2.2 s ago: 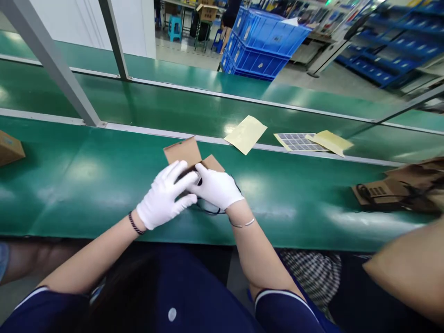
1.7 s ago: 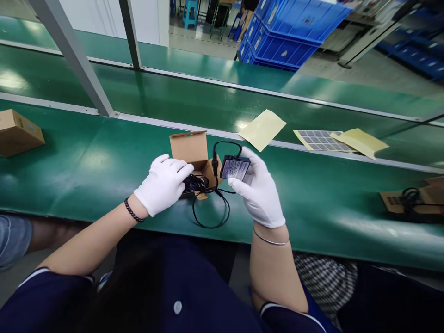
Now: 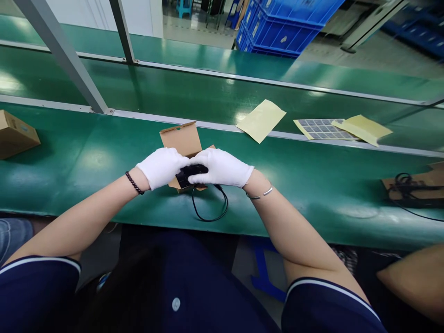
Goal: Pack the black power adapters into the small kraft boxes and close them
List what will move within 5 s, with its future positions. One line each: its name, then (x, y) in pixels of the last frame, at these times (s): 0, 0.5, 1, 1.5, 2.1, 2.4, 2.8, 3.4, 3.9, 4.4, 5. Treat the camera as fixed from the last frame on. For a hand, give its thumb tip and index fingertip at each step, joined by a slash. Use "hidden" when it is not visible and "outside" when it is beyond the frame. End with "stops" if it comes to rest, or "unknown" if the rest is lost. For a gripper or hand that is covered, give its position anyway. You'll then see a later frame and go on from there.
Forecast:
black strap loop: hidden hidden hidden hidden (183, 186) (176, 170) (201, 215) (183, 188) stops
left hand: (176, 167)/(182, 168) (181, 173)/(193, 160) (181, 161)/(183, 163) (184, 173)/(181, 174) (184, 179)/(191, 174) (173, 168)/(180, 171) (201, 207)/(208, 212) (177, 178)/(175, 178) (180, 179)/(177, 180) (183, 177)/(177, 178) (184, 177)/(184, 179)
right hand: (191, 173)/(189, 169) (199, 163)/(197, 158) (199, 159)/(196, 163) (198, 162)/(196, 165) (202, 210)/(202, 203) (231, 211)/(224, 212) (222, 107)/(236, 97) (207, 142)/(199, 141) (198, 172)/(188, 168) (190, 169)/(185, 167) (192, 171)/(183, 156)

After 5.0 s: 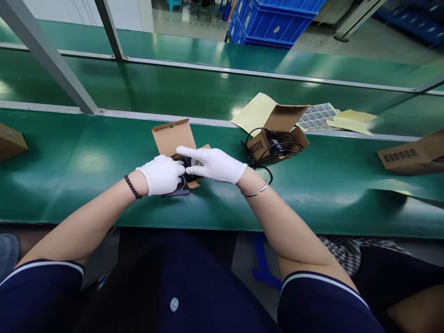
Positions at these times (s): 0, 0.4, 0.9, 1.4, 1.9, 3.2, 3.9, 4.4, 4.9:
small kraft box: (179, 165) (180, 165) (181, 162) (183, 160) (183, 158) (191, 158) (193, 160) stops
black power adapter with cable: (185, 168) (182, 174) (187, 169) (186, 172) (195, 168) hidden hidden hidden hidden
black strap loop: (176, 189) (178, 161) (186, 160) (184, 165) hidden hidden hidden hidden hidden
left hand: (179, 177)/(180, 178) (169, 154)/(174, 156) (179, 161)/(178, 156) (180, 168)/(179, 163) (196, 179)/(200, 164) (179, 164)/(179, 157) (189, 174)/(190, 170) (190, 178)/(190, 165) (191, 179)/(192, 166)
right hand: (187, 170)/(178, 155) (188, 168)/(186, 167) (186, 166)/(184, 157) (192, 165)/(186, 165) (194, 162)/(185, 155) (196, 170)/(192, 159) (192, 180)/(193, 169) (194, 174)/(187, 167) (192, 176)/(189, 171)

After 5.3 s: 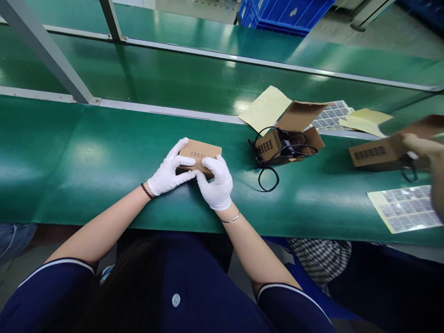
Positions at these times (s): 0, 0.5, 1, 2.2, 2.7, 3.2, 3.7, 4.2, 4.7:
small kraft box: (198, 158) (133, 149) outside stops
small kraft box: (288, 144) (288, 144) (270, 143) (183, 166) (184, 171) stops
black power adapter with cable: (290, 146) (290, 146) (268, 148) (180, 170) (181, 172) (165, 168) (156, 169) (195, 172) (180, 169)
black strap loop: hidden hidden hidden hidden hidden hidden (214, 168) (243, 170) (243, 170)
left hand: (193, 174)/(192, 164) (167, 157)/(168, 150) unknown
right hand: (197, 171)/(200, 159) (234, 152)/(229, 140) (281, 142)/(278, 133) (193, 158)/(192, 152) (195, 158)/(192, 150) (189, 154)/(185, 155) (225, 156)/(217, 151) (221, 154)/(200, 155) (192, 162)/(192, 156)

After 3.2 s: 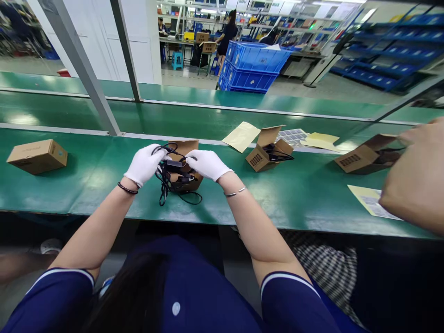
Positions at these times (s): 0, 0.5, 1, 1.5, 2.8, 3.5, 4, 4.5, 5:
small kraft box: (184, 172) (184, 172) (184, 172) (184, 172) (192, 170) (194, 171) stops
black power adapter with cable: (172, 166) (168, 161) (192, 162) (181, 171) (189, 172) (192, 180) (195, 181) (198, 180) (198, 171)
black strap loop: hidden (204, 166) (227, 173) (227, 173) (227, 173) (227, 173) (227, 173) (227, 173) hidden
left hand: (166, 152)/(169, 156) (156, 144)/(157, 147) (182, 161)/(186, 157) (171, 171)/(174, 167) (187, 167)/(183, 164) (185, 174)/(188, 178) (187, 176)/(186, 178) stops
right hand: (188, 159)/(185, 162) (210, 158)/(206, 158) (205, 151)/(194, 156) (190, 168)/(190, 166) (188, 171)/(186, 162) (196, 172)/(196, 175) (201, 172)/(199, 176) (221, 198)/(215, 200) (208, 151)/(214, 153)

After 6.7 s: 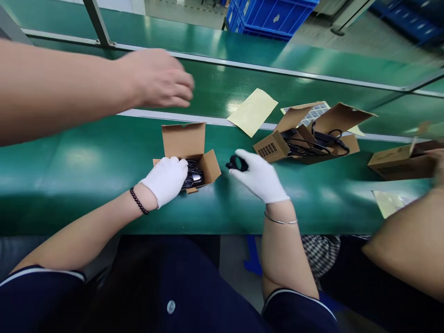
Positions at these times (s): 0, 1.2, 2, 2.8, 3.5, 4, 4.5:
pale yellow backing sheet: (253, 112) (253, 112) (253, 112) (253, 112) (253, 112) (269, 95) (239, 103)
left hand: (178, 173)/(181, 174) (187, 186)/(188, 176) (177, 188)/(177, 176) (179, 188)/(182, 181) unknown
right hand: (231, 169)/(233, 152) (207, 158)/(211, 139) (199, 185)/(193, 176) (188, 187)/(185, 180) (185, 186)/(186, 168) (220, 132)/(228, 124) (196, 137)/(198, 121)

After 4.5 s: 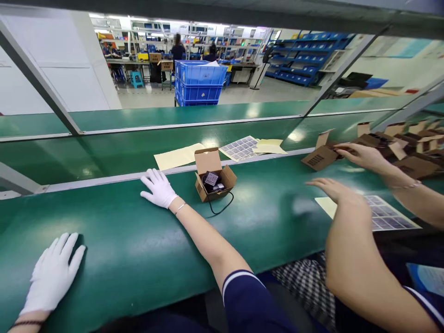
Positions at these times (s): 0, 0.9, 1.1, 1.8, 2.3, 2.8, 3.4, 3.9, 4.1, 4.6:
small kraft box: (214, 180) (139, 214) (140, 213) (143, 216) (162, 202) (162, 202) (156, 211) (149, 208) (146, 206) (137, 217)
black power adapter with cable: (213, 182) (142, 222) (142, 227) (143, 224) (154, 209) (159, 213) (153, 224) (147, 221) (146, 219) (139, 229)
black strap loop: hidden hidden hidden (101, 210) (109, 241) (122, 271) (122, 271) (122, 271) (122, 271) hidden
right hand: (142, 192)/(144, 178) (146, 217)/(144, 197) (145, 218)/(140, 216) (149, 213)/(146, 212) (150, 208)/(154, 211) (171, 202)/(173, 207) (143, 246)/(136, 235) (142, 238)/(139, 218) (144, 228)/(138, 214) (142, 235)/(139, 234)

